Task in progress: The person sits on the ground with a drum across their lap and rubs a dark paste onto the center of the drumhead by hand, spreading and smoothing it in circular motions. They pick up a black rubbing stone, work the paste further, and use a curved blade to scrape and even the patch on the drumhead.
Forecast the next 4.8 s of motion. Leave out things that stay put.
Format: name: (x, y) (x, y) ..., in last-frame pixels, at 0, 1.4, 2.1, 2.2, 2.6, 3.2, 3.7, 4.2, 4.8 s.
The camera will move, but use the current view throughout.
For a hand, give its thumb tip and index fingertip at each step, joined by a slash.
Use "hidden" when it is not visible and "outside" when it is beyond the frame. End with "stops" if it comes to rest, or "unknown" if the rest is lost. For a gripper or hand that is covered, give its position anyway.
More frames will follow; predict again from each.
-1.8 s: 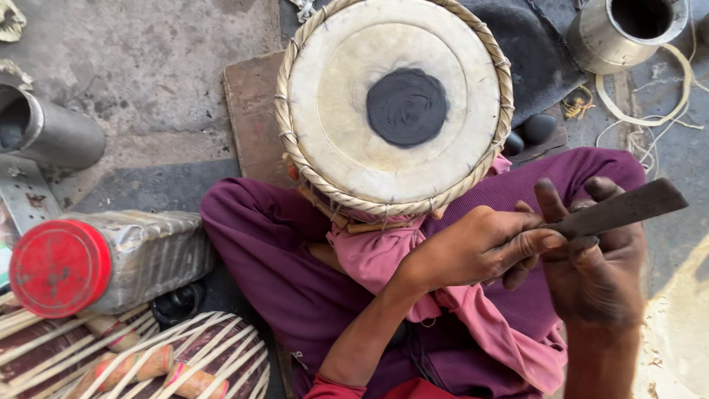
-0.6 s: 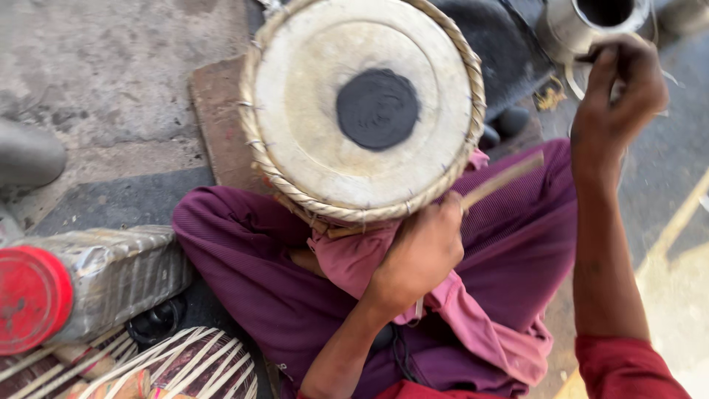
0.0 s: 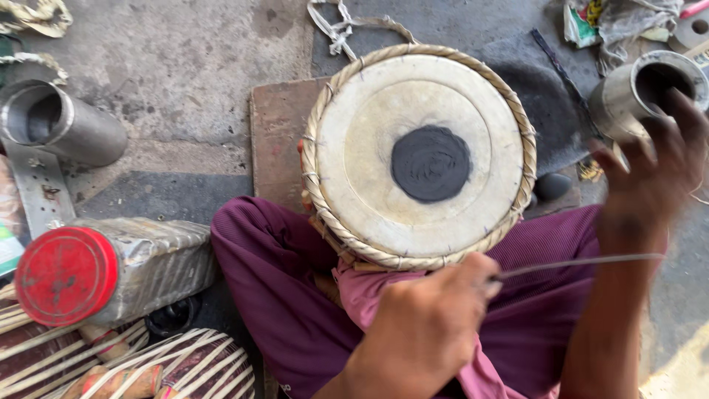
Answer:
curved metal scraping blade: (576, 262) (428, 191) (440, 163) (436, 181) (452, 150) (449, 163) (464, 135) (437, 206) (631, 119)
left hand: (489, 288)/(483, 274) (333, 231)/(358, 197) (346, 153)/(381, 138) (345, 166)/(379, 148) (357, 154)/(389, 128) (351, 166)/(386, 140) (368, 135)/(401, 110) (345, 190)/(379, 169) (449, 203)/(450, 193)
right hand: (678, 138)/(664, 115) (504, 225)/(497, 207) (500, 239)/(487, 202) (501, 252)/(484, 217) (520, 238)/(507, 201) (522, 237)/(510, 216) (535, 214)/(521, 188) (537, 291)/(508, 241) (613, 252)/(616, 216)

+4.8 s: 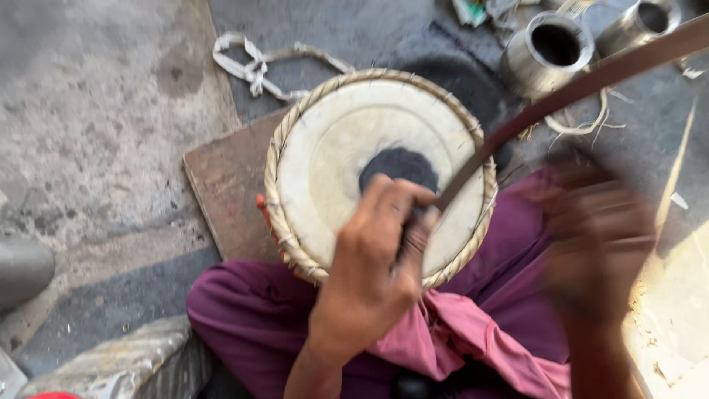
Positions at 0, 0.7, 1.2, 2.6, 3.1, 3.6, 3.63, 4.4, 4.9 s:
drum with black center patch: (380, 181) (380, 181) (380, 181) (380, 181) (380, 181) (380, 181) (380, 181) (380, 181) (396, 190)
curved metal scraping blade: (559, 98) (589, 131) (421, 119) (248, 104) (276, 114) (285, 116) (287, 114) (521, 92) (453, 76)
black flexible sheet: (460, 75) (460, 75) (460, 75) (436, 94) (428, 78) (493, 122) (495, 126) (489, 126) (489, 126)
left hand: (429, 216)/(426, 206) (499, 252)/(490, 246) (393, 213)/(393, 210) (268, 204)/(266, 211) (281, 187)/(283, 200) (287, 172)/(291, 187) (289, 171)/(293, 186) (485, 260)/(451, 196) (322, 173)/(282, 126)
right hand: (576, 206)/(566, 174) (572, 177)/(549, 148) (602, 95)/(599, 67) (472, 51)/(481, 41) (466, 77)/(476, 69) (468, 142)/(465, 137) (468, 144)/(466, 140) (523, 112)/(519, 114) (446, 253)/(426, 209)

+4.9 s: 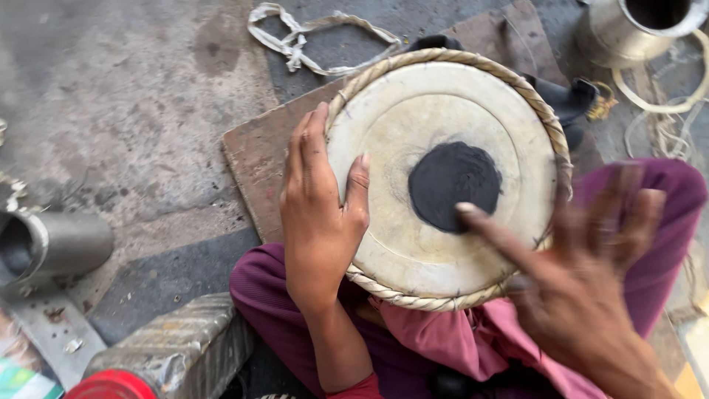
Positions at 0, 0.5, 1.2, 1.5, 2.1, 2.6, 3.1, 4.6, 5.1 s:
left hand: (364, 159)/(321, 108) (363, 159)/(324, 110) (367, 152)/(329, 101) (365, 152)/(325, 104) (365, 150)/(326, 103) (365, 153)/(322, 110) (369, 150)/(322, 126) (363, 158)/(330, 132) (367, 161)/(333, 132)
right hand: (498, 250)/(479, 201) (476, 246)/(463, 194) (486, 219)/(474, 168) (473, 231)/(460, 176) (485, 248)/(473, 190) (494, 245)/(481, 188) (487, 256)/(463, 194) (484, 225)/(466, 166) (482, 226)/(472, 171)

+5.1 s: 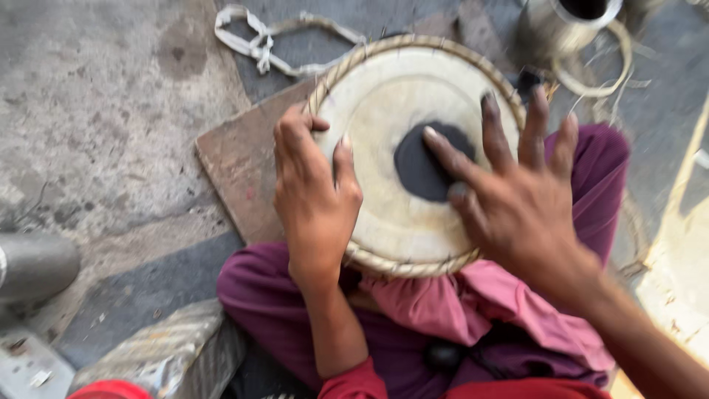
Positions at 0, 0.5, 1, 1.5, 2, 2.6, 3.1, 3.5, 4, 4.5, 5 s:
drum with black center patch: (414, 155) (416, 141) (422, 142) (423, 141) (421, 142) (424, 142) (420, 142) (413, 127) (437, 137) stops
left hand: (347, 146)/(314, 118) (306, 180)/(290, 192) (344, 121)/(302, 76) (345, 120)/(305, 78) (345, 121)/(305, 80) (346, 122)/(307, 83) (342, 124)/(303, 82) (247, 149)/(252, 168) (363, 137)/(324, 78) (361, 134)/(326, 80) (366, 132)/(330, 82)
right hand: (456, 198)/(442, 150) (516, 110)/(530, 62) (471, 195)/(429, 164) (457, 155)/(437, 97) (446, 144)/(427, 99) (462, 165)/(450, 119) (467, 178)/(483, 115) (525, 65)/(540, 18) (451, 212)/(419, 167) (444, 226)/(415, 175) (476, 246)/(439, 183)

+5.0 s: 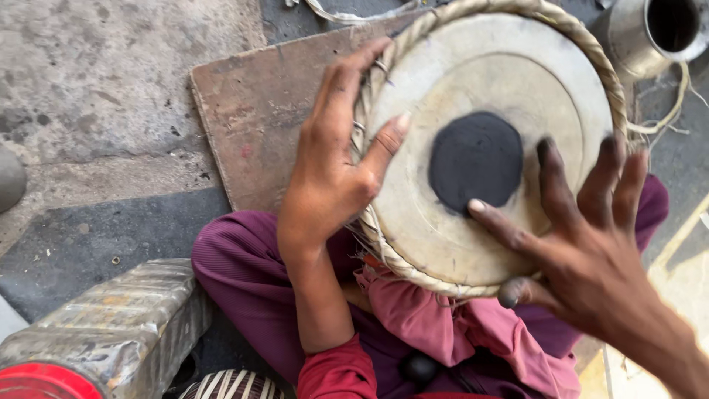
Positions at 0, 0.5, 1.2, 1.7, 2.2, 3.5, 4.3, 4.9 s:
drum with black center patch: (487, 149) (492, 147) (484, 152) (478, 151) (481, 147) (518, 196) (511, 190) (516, 184)
left hand: (406, 119)/(381, 45) (405, 122)/(377, 49) (399, 131)/(380, 47) (394, 123)/(372, 39) (393, 113)/(371, 36) (464, 217)/(442, 92) (443, 202)/(433, 97) (440, 181)/(428, 87)
right hand: (496, 282)/(468, 198) (476, 254)/(456, 171) (506, 219)/(485, 158) (485, 225)/(486, 157) (458, 233)/(467, 164) (512, 367)/(524, 295) (514, 274)/(513, 197) (499, 224)/(504, 163)

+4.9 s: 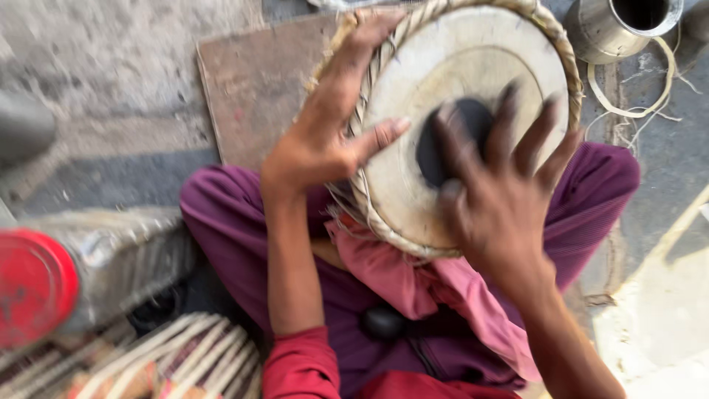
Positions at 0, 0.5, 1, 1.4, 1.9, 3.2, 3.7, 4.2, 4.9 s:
drum with black center patch: (460, 126) (382, 75) (356, 63) (366, 59) (379, 59) (427, 80) (488, 72) (521, 79) (483, 95)
left hand: (393, 127)/(373, 31) (359, 23)/(332, 4) (449, 62)/(441, 29) (494, 100)/(503, 64) outside (358, 39)/outside (402, 83)/(386, 15) (454, 112)/(432, 57) (383, 144)/(324, 100)
right hand: (460, 181)/(467, 124) (540, 42)/outside outside (499, 1)/outside (498, 14)/(504, 5) (527, 30)/outside outside (512, 6)/outside outside

